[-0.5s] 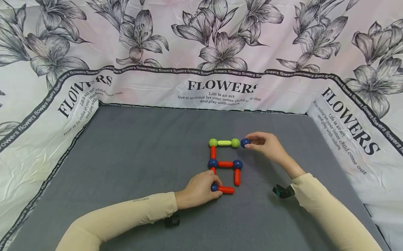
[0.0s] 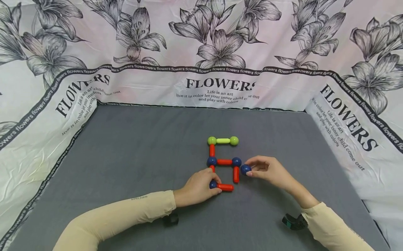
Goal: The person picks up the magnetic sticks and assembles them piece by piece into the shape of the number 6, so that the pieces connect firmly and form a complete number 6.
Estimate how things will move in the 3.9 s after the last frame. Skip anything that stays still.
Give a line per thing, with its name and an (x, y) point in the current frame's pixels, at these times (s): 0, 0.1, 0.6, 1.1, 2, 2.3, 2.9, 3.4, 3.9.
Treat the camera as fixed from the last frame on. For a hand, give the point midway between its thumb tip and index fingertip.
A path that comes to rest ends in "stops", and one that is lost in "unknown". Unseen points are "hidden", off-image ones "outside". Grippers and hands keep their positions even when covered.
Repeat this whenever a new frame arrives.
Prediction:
dark blue magnetic ball: (246, 169) (245, 175) (241, 185) (239, 187) stops
left hand: (224, 187) (224, 188) (224, 187) (224, 188) (227, 180) (236, 167) (242, 167) stops
right hand: (249, 169) (248, 174) (244, 185) (242, 186) (243, 187) stops

